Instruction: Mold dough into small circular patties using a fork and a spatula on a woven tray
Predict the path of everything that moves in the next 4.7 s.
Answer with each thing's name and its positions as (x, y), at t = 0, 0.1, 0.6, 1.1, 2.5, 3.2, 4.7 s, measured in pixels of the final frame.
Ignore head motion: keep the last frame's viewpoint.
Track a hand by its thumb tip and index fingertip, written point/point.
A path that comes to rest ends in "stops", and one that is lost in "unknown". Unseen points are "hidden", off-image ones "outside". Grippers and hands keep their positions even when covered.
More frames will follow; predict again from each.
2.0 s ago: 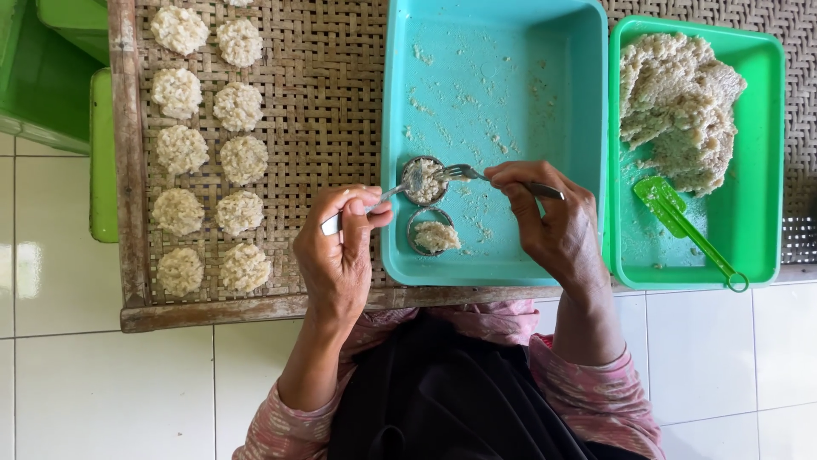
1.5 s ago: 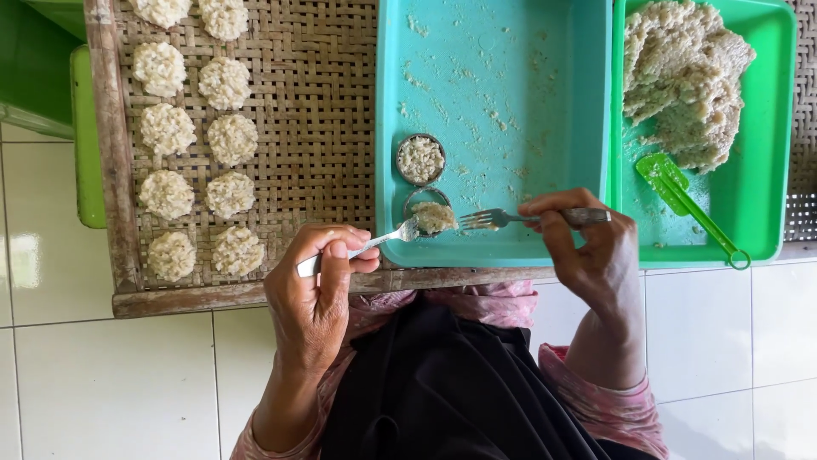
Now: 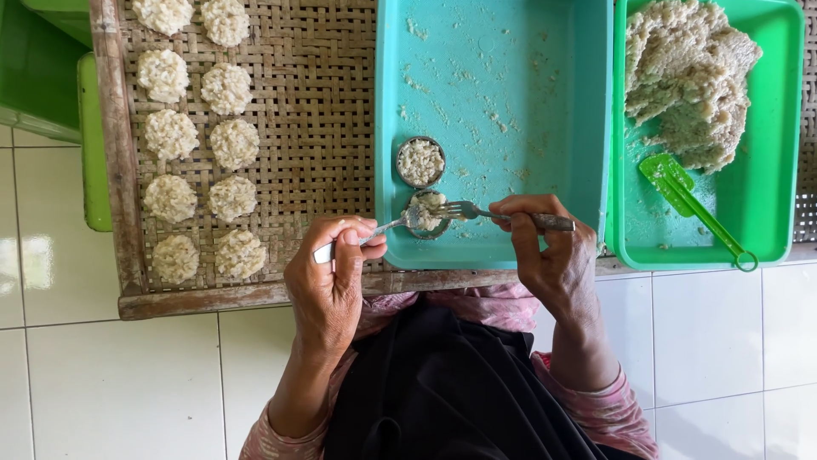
small shiny metal fork: (371, 235) (371, 234) (368, 236) (372, 231) (368, 236) (371, 253) (360, 251)
larger metal fork: (506, 217) (504, 220) (506, 214) (506, 211) (491, 216) (497, 232) (483, 212)
left hand: (348, 228)/(370, 235) (348, 226)/(369, 233) (339, 232)/(367, 236) (351, 226)/(373, 232) (346, 233)/(365, 236) (346, 247)/(370, 254) (337, 245)/(360, 252)
right hand: (514, 209)/(503, 214) (513, 215)/(502, 220) (512, 209)/(503, 215) (519, 205)/(508, 210) (493, 211)/(486, 217) (507, 222)/(495, 228) (493, 202)/(479, 212)

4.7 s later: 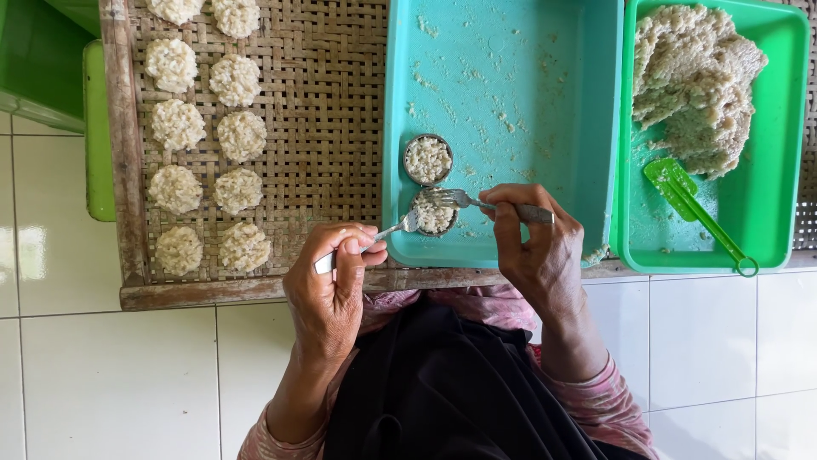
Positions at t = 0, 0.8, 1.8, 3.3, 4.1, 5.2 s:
small shiny metal fork: (370, 241) (366, 238) (372, 239) (354, 234) (371, 233) (372, 240)
larger metal fork: (493, 206) (514, 220) (515, 226) (505, 205) (497, 216) (498, 210)
left hand: (348, 235)/(369, 243) (339, 234)/(362, 240) (351, 233)/(370, 242) (327, 233)/(350, 236) (349, 226)/(368, 234) (343, 238)/(369, 244)
right hand: (503, 196)/(489, 205) (526, 213)/(515, 220) (525, 218)/(515, 225) (516, 200)/(505, 209) (501, 215)/(493, 221) (509, 202)/(497, 208)

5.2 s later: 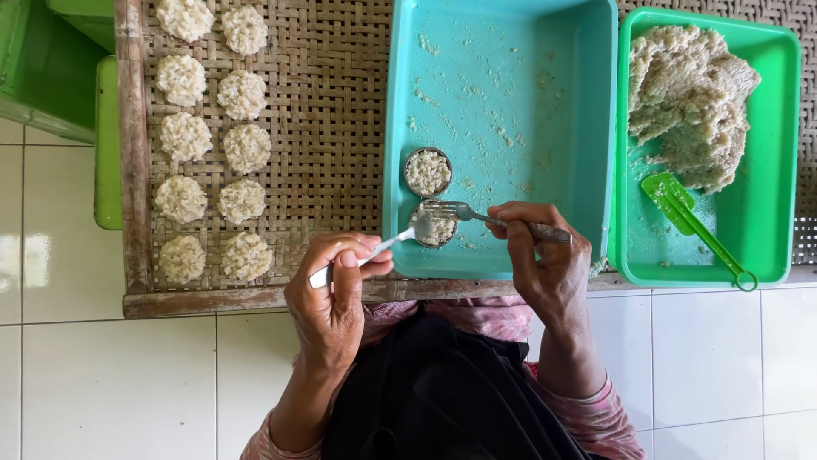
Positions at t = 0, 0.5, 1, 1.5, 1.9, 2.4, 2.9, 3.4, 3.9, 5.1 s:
small shiny metal fork: (374, 252) (384, 249) (387, 250) (379, 242) (381, 238) (374, 234) (386, 234) (370, 237) (386, 231) (358, 234)
larger metal fork: (499, 222) (499, 226) (509, 226) (517, 225) (509, 224) (521, 216) (507, 219) (533, 213) (488, 226) (519, 220)
left hand: (346, 250)/(371, 255) (355, 247)/(378, 253) (360, 245)/(381, 253) (342, 236)/(368, 245) (343, 231)/(367, 237) (324, 223)/(350, 229) (351, 224)/(374, 232) (311, 226)/(340, 234) (361, 232)/(387, 235) (303, 239)/(334, 226)
right hand: (510, 215)/(498, 221) (502, 220)/(492, 224) (517, 219)/(506, 225) (529, 218)/(517, 225) (514, 217)/(504, 223) (551, 202)/(536, 207) (520, 208)/(509, 213) (571, 192)/(559, 195) (483, 235)/(475, 229) (555, 218)/(552, 204)

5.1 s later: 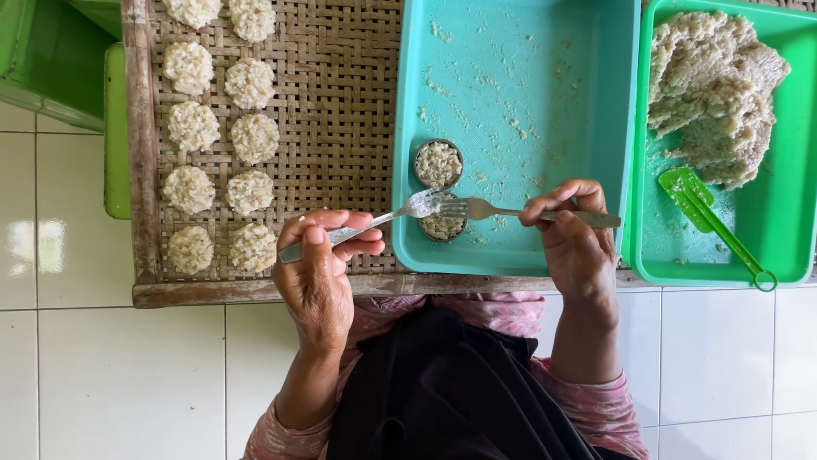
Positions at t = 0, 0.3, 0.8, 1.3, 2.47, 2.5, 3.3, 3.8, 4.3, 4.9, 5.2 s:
small shiny metal fork: (364, 226) (374, 227) (365, 235) (363, 238) (391, 235) (389, 235) (381, 194) (374, 192) (383, 187) (392, 176) (386, 181)
larger metal fork: (529, 213) (530, 210) (532, 215) (509, 221) (530, 224) (533, 224) (513, 188) (504, 177) (511, 157) stops
left hand: (307, 231)/(339, 217) (325, 232)/(356, 224) (326, 231)/(356, 229) (324, 234)/(354, 236) (359, 227)/(386, 232) (356, 228)/(383, 232) (356, 190)/(382, 190) (349, 188)/(376, 190) (359, 181)/(383, 182) (371, 169)/(394, 169) (364, 175)/(386, 175)
right hand: (566, 212)/(562, 197) (563, 208)/(560, 196) (573, 209)/(551, 198) (521, 209)/(507, 202) (541, 211)/(527, 211) (543, 213)/(528, 212) (523, 181)/(509, 183) (507, 168)/(495, 171) (514, 144)/(501, 149) stops

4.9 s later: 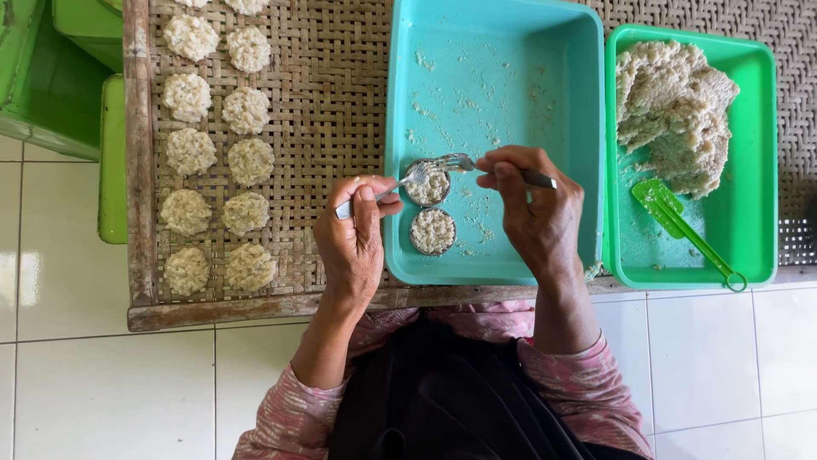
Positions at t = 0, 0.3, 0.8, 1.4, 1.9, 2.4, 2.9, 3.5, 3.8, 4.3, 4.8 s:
small shiny metal fork: (383, 193) (378, 198) (370, 198) (356, 201) (361, 201) (370, 201) (381, 199) (355, 200) (375, 208) (411, 218) (386, 205)
larger metal fork: (497, 169) (494, 168) (477, 175) (472, 184) (492, 172) (489, 165) (503, 177) (496, 179) (501, 179) (443, 252) (351, 226)
left hand: (363, 187)/(385, 187) (357, 193)/(377, 193) (344, 195)/(368, 194) (327, 203)/(350, 203) (332, 202)/(359, 202) (344, 198)/(370, 199) (361, 195)/(381, 197) (327, 204)/(353, 195) (355, 204)/(374, 182) (444, 237)/(450, 205) (371, 209)/(386, 199)
right hand: (496, 158)/(483, 162) (497, 161)/(483, 167) (480, 166)/(468, 171) (484, 166)/(472, 175) (502, 154)/(489, 165) (506, 145)/(494, 157) (513, 158)/(503, 170) (497, 170)/(484, 176) (491, 185)/(488, 171) (421, 257)/(422, 246) (477, 177)/(460, 161)

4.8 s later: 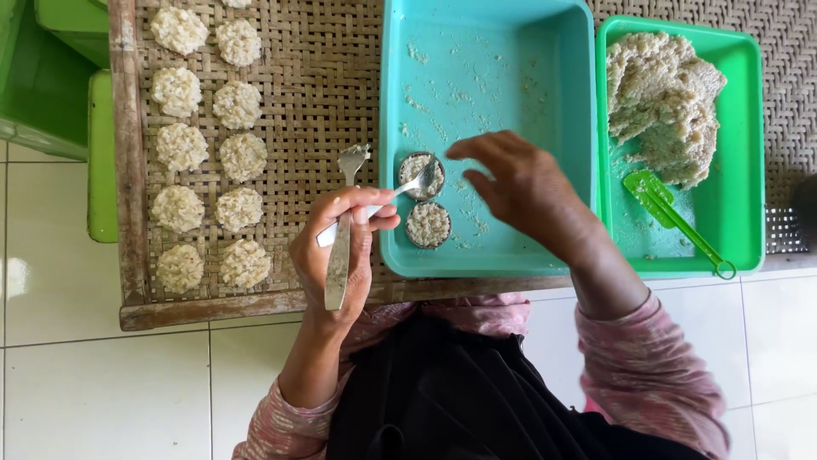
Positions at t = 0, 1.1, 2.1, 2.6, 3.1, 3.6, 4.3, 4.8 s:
small shiny metal fork: (378, 204) (342, 197) (358, 203) (358, 205) (358, 202) (356, 204) (369, 204) (379, 206)
larger metal fork: (343, 226) (296, 229) (314, 230) (312, 231) (310, 231) (308, 232) (322, 232) (331, 233)
round metal ring mold: (421, 176) (419, 180) (472, 177) (462, 181) stops
round metal ring mold: (428, 225) (428, 225) (428, 225) (428, 225) (428, 225) (423, 224) (476, 225) (474, 232)
left hand: (363, 209)/(378, 198) (310, 210)/(326, 193) (328, 211)/(345, 197) (328, 211)/(344, 195) (326, 211)/(346, 197) (324, 213)/(344, 198) (338, 211)/(357, 196) (349, 214)/(367, 200)
right hand: (468, 176)/(451, 161) (445, 199)/(407, 164) (487, 202)/(459, 148) (474, 211)/(451, 152) (449, 244)/(409, 214) (447, 242)/(406, 221) (495, 244)/(454, 204) (490, 251)/(445, 214)

